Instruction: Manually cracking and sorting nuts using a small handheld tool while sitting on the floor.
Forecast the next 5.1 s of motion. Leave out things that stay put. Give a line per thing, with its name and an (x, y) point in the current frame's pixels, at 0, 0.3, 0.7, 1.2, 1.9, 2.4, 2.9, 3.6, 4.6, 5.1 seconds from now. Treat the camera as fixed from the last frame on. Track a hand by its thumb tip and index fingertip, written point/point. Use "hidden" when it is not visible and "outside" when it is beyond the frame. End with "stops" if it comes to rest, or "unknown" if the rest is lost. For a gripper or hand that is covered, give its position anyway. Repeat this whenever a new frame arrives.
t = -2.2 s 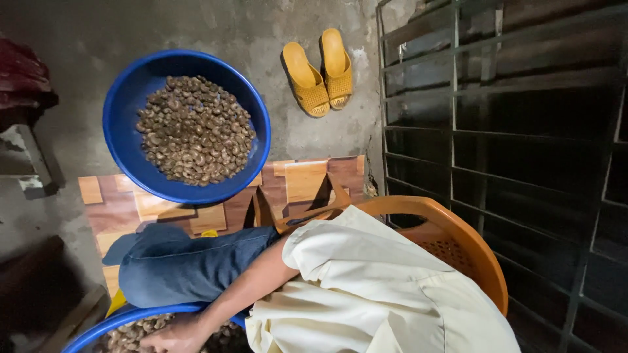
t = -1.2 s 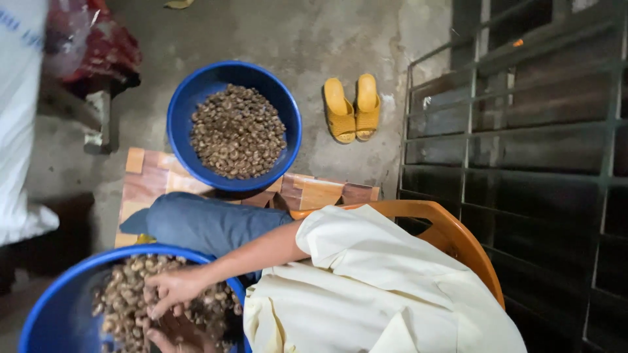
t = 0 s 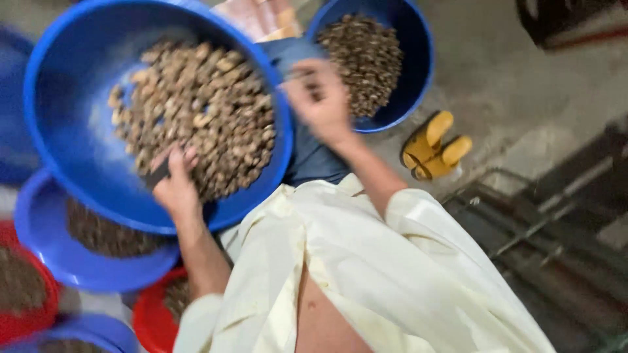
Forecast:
large blue basin of cashews: (159, 113) (159, 113) (159, 113) (159, 113) (159, 113) (159, 113) (159, 113) (159, 113) (159, 113) (179, 108)
small dark blade: (160, 173) (139, 169) (149, 158) (155, 158) (152, 166) (150, 165) (143, 162) (146, 166) (113, 187) (76, 215)
cashew nut: hidden hidden hidden (190, 120) (181, 135) (178, 135) (248, 76) hidden hidden hidden
left hand: (174, 152)/(176, 144) (153, 150)/(155, 138) (158, 146)/(156, 133) (167, 145)/(166, 132) (172, 149)/(172, 138) (168, 149)/(168, 140) (156, 147)/(155, 135) (161, 150)/(162, 139) (116, 166)/(95, 165) (89, 194)/(96, 188)
right hand: (290, 88)/(295, 69) (351, 65)/(360, 50) (196, 119)/(179, 106) (193, 118)/(192, 110) (183, 146)/(173, 127) (179, 149)/(173, 128) (249, 85)/(242, 64) (232, 118)/(209, 102) (216, 89)/(195, 71) (248, 42)/(260, 26)

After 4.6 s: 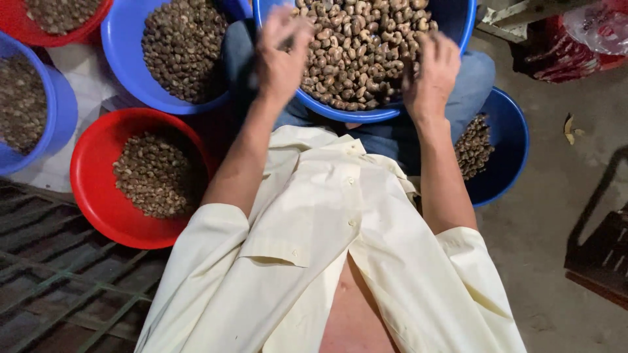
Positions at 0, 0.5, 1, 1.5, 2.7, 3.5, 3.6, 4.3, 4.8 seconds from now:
large blue basin of cashews: (363, 34) (374, 57) (387, 73) (388, 72) (351, 40) (362, 41) (360, 44) (319, 73) (319, 73)
small dark blade: (285, 42) (230, 31) (231, 27) (248, 32) (204, 22) (208, 27) (211, 26) (244, 18) (268, 11)
left hand: (306, 32)/(296, 15) (256, 29)/(260, 30) (265, 31)/(268, 33) (272, 28)/(272, 28) (231, 20)/(236, 22) (237, 21)/(236, 22) (237, 18)/(239, 22) (260, 8)/(259, 14) (302, 9)/(306, 9)
right hand: (411, 59)/(423, 34) (459, 55)/(477, 54) (489, 59)/(485, 57) (517, 56)/(498, 59) (494, 67)/(496, 53) (478, 61)/(484, 47) (476, 64)/(482, 49) (348, 58)/(340, 38) (323, 17)/(321, 4)

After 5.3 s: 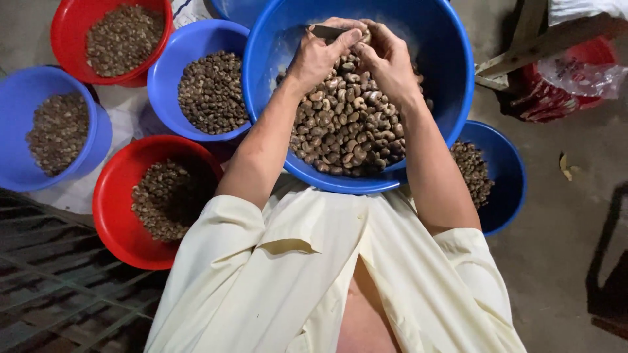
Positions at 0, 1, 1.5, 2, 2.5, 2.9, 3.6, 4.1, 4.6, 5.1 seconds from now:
cashew nut: (364, 37) (371, 38) (446, 42) hidden hidden hidden hidden hidden hidden hidden
left hand: (358, 35)/(363, 27) (361, 39)/(366, 24) (352, 28)/(355, 18) (353, 31)/(356, 24) (348, 34)/(347, 25) (347, 33)/(353, 21) (349, 34)/(355, 24) stops
right hand: (358, 46)/(357, 25) (378, 34)/(359, 34) (455, 41)/(453, 24) (481, 98)/(490, 84) (362, 71)/(356, 58) (368, 41)/(356, 30) (357, 45)/(360, 27) (354, 48)/(361, 24) (357, 48)/(363, 26) (368, 35)/(364, 24)

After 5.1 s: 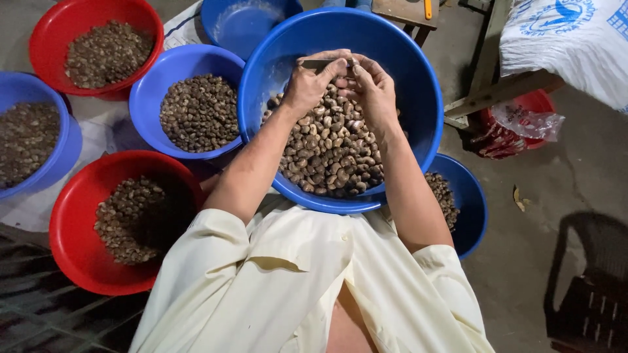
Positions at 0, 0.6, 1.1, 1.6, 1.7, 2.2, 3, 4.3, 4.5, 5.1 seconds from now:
small dark blade: (316, 64) (318, 63) (319, 63) (320, 63) (317, 61) (317, 57) (315, 61) (320, 64) (310, 64) (302, 63)
cashew nut: hidden hidden hidden hidden hidden hidden hidden hidden (340, 94) (335, 67)
left hand: (344, 65)/(348, 54) (345, 64)/(349, 56) (347, 64)/(352, 55) (347, 64)/(353, 55) (345, 63)/(352, 54) (347, 61)/(353, 52) (332, 64)/(332, 59) (331, 67)/(335, 65) (328, 65)/(333, 60) (328, 64)/(332, 57)
right hand: (356, 66)/(352, 57) (349, 72)/(347, 63) (357, 66)/(349, 62) (354, 70)/(351, 64) (353, 71)/(351, 64) (360, 65)/(354, 59) (447, 129)/(449, 128) (357, 122)/(350, 108) (331, 99)/(338, 101) (335, 70)/(335, 64)

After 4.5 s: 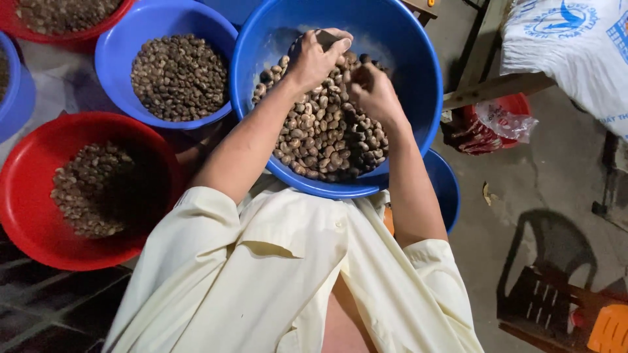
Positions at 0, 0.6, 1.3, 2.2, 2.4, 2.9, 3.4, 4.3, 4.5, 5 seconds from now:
cashew nut: (355, 76) (357, 46) (358, 48) (361, 49) (361, 48) (363, 50) (363, 48) (367, 47) stops
left hand: (347, 44)/(353, 38) (352, 42)/(357, 35) (351, 46)/(356, 38) (354, 42)/(360, 35) (354, 41)/(359, 36) (358, 44)/(363, 37) (358, 43)/(363, 36) (361, 48)/(368, 42) stops
right hand: (346, 81)/(352, 84) (357, 50)/(356, 43) (356, 54)/(358, 45) (354, 57)/(366, 40) (356, 54)/(366, 41) (360, 53)/(366, 46) (359, 53)/(363, 48) (370, 51)/(363, 42) (372, 51)/(362, 44) (380, 48)/(369, 37)

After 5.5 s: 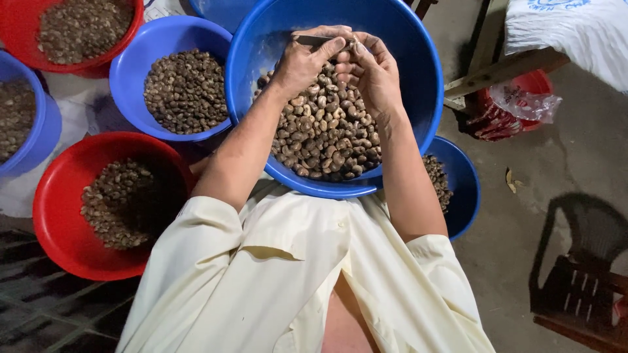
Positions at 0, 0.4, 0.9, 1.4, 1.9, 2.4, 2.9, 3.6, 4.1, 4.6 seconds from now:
left hand: (343, 43)/(349, 31) (340, 40)/(347, 33) (342, 43)/(350, 36) (342, 41)/(351, 36) (343, 43)/(351, 38) (344, 43)/(351, 39) (342, 41)/(349, 36) (328, 31)/(332, 31) (328, 46)/(329, 27) (325, 45)/(322, 31)
right hand: (361, 44)/(353, 36) (358, 45)/(352, 42) (357, 45)/(352, 37) (356, 44)/(352, 40) (356, 46)/(353, 41) (356, 45)/(353, 40) (352, 48)/(354, 42) (434, 124)/(454, 110) (452, 153)/(463, 156) (342, 109)/(344, 88)

